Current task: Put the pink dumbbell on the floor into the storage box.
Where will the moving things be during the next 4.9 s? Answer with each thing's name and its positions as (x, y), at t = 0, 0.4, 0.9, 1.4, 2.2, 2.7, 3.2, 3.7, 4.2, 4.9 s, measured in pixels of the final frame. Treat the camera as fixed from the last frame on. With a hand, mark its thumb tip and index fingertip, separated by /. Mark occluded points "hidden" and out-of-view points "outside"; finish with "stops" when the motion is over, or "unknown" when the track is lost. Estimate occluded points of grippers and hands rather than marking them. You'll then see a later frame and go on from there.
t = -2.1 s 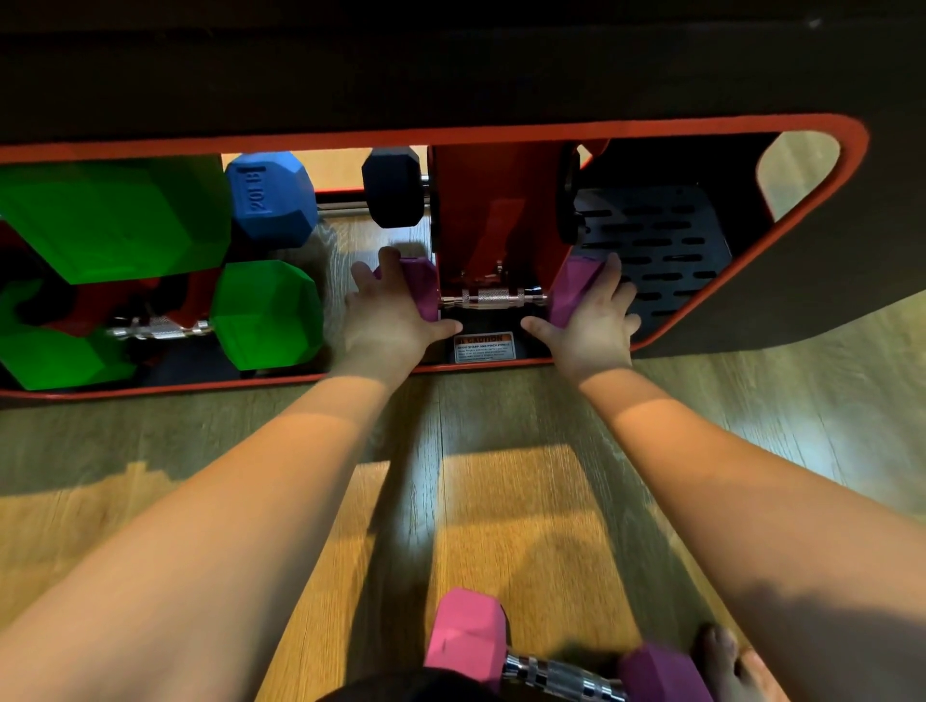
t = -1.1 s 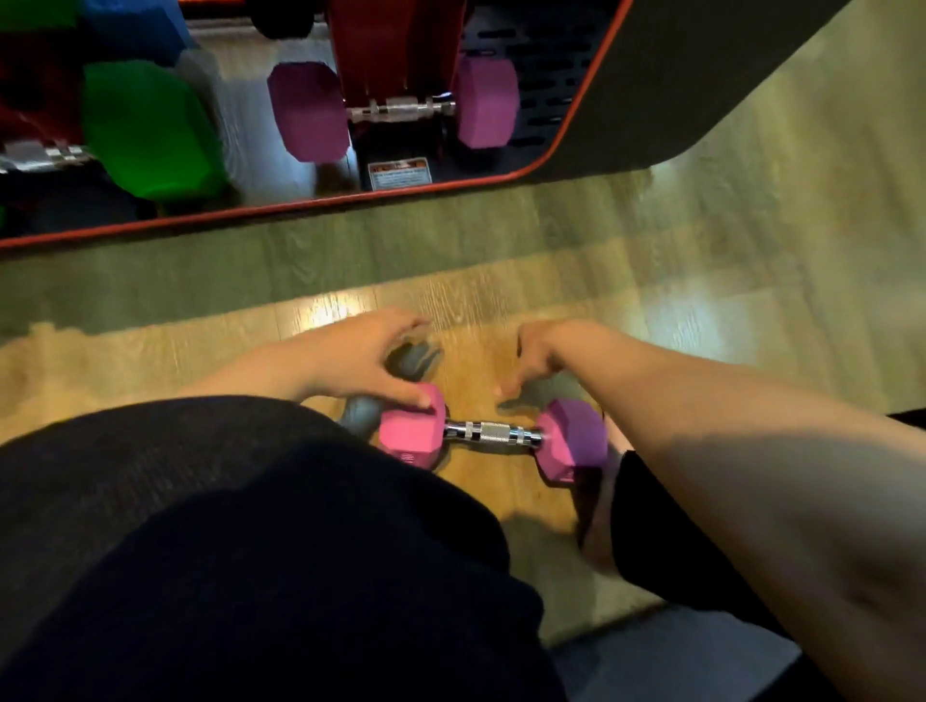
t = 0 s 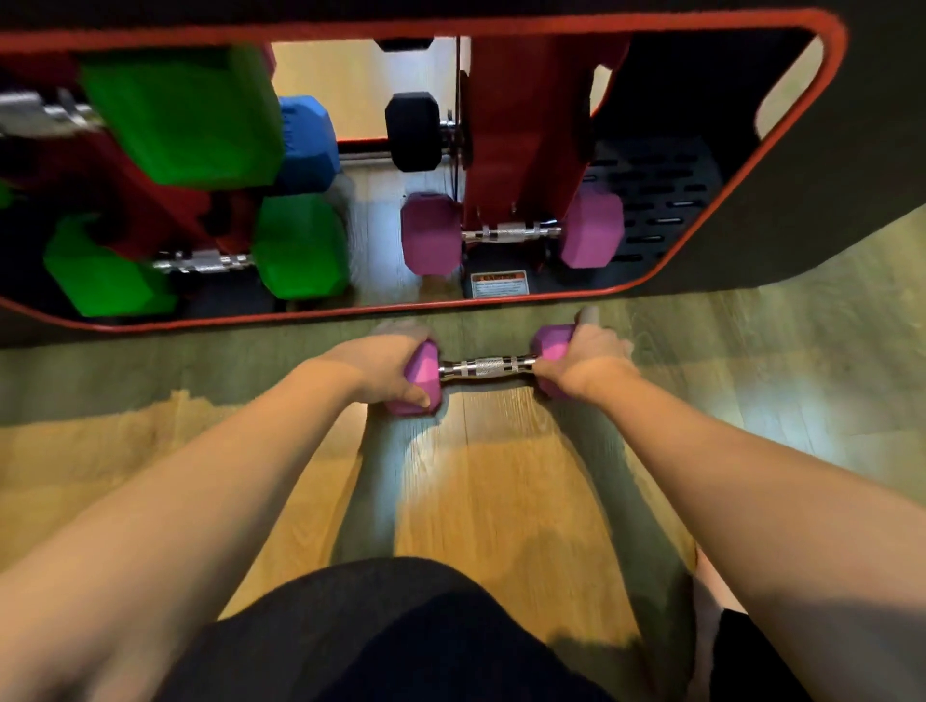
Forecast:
magenta-pink hex dumbbell: (488, 368) (488, 369) (488, 367) (488, 367) (521, 233) (542, 112) (527, 102) (532, 101) stops
left hand: (429, 403)/(438, 344) (452, 386)/(390, 332) (448, 377)/(390, 341) (449, 381)/(393, 344) (454, 264)/(371, 202) (455, 142)/(353, 78) (490, 144)/(365, 74) (479, 145)/(366, 73) (481, 144)/(365, 64) (475, 269)/(415, 208)
right hand: (534, 368)/(577, 334) (530, 390)/(582, 340) (531, 374)/(588, 326) (532, 378)/(586, 332) (582, 254)/(681, 188) (620, 125)/(735, 56) (571, 152)/(687, 79) (572, 154)/(692, 80) (574, 154)/(698, 74) (531, 258)/(613, 193)

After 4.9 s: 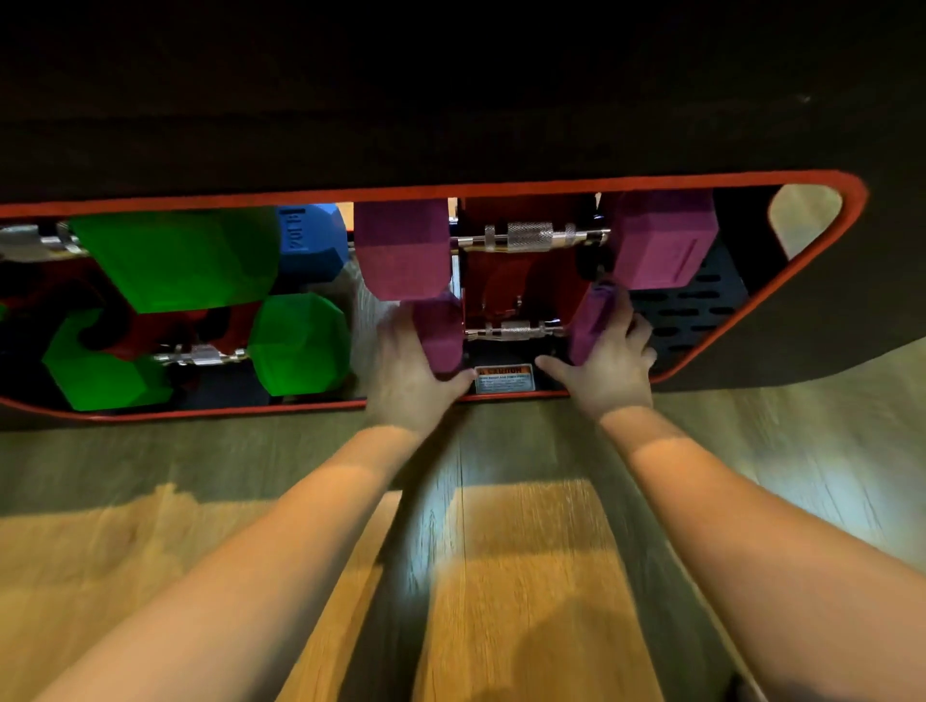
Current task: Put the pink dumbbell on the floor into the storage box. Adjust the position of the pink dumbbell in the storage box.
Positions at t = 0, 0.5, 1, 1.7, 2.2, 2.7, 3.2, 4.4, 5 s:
left hand: (477, 371)/(416, 307) (478, 364)/(430, 299) (477, 363)/(426, 299) (481, 324)/(378, 287) (533, 378)/(476, 368) unknown
right hand: (536, 359)/(622, 294) (543, 356)/(615, 295) (545, 356)/(612, 295) (542, 331)/(641, 307) (642, 358)/(709, 315) unknown

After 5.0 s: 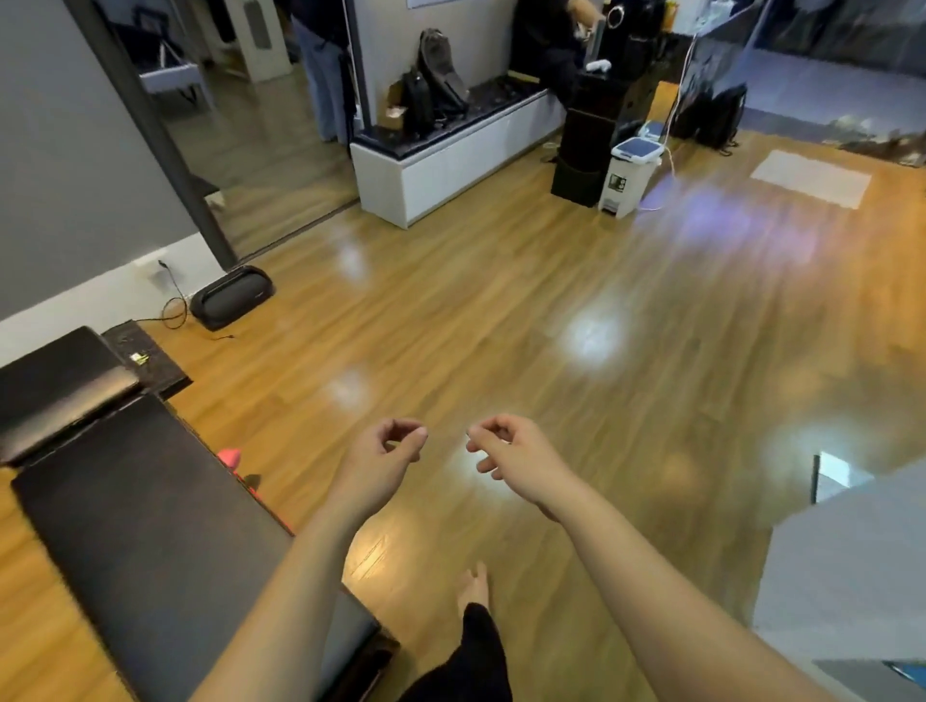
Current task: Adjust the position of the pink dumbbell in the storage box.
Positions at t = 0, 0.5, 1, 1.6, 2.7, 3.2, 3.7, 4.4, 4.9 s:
small coral-pink dumbbell: (227, 459) (227, 459) (227, 459) (227, 459) (227, 459) (227, 459) (198, 459) (193, 456) (188, 470)
left hand: (424, 430)/(424, 432) (412, 328)/(413, 332) (364, 301)/(364, 309) (316, 320)/(317, 328) (213, 315)/(216, 313) (218, 393)/(217, 388) (214, 453)/(227, 470) (208, 462)/(215, 482) (197, 474)/(215, 497)
right hand: (471, 432)/(468, 441) (434, 301)/(436, 311) (376, 285)/(379, 291) (320, 299)/(328, 305) (210, 294)/(218, 298) (198, 377)/(203, 376) (194, 452)/(207, 456) (188, 457)/(202, 456) (189, 452)/(168, 440)

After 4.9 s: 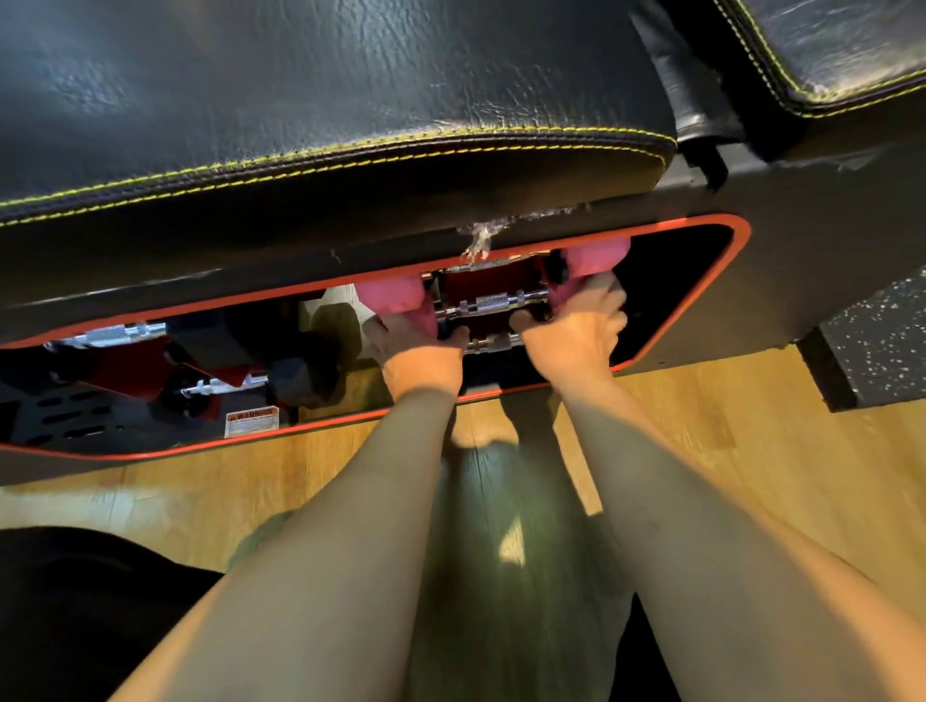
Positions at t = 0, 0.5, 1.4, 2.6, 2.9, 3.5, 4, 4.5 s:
left hand: (466, 315)/(414, 336) (458, 318)/(423, 339) (465, 295)/(445, 363) (452, 276)/(400, 309) (456, 266)/(406, 310) (448, 292)/(439, 334) (457, 297)/(441, 309) (442, 302)/(411, 313)
right hand: (523, 313)/(599, 285) (535, 318)/(599, 272) (510, 298)/(619, 276) (545, 266)/(596, 231) (548, 265)/(604, 235) (521, 270)/(571, 255) (562, 277)/(573, 263) (542, 280)/(577, 274)

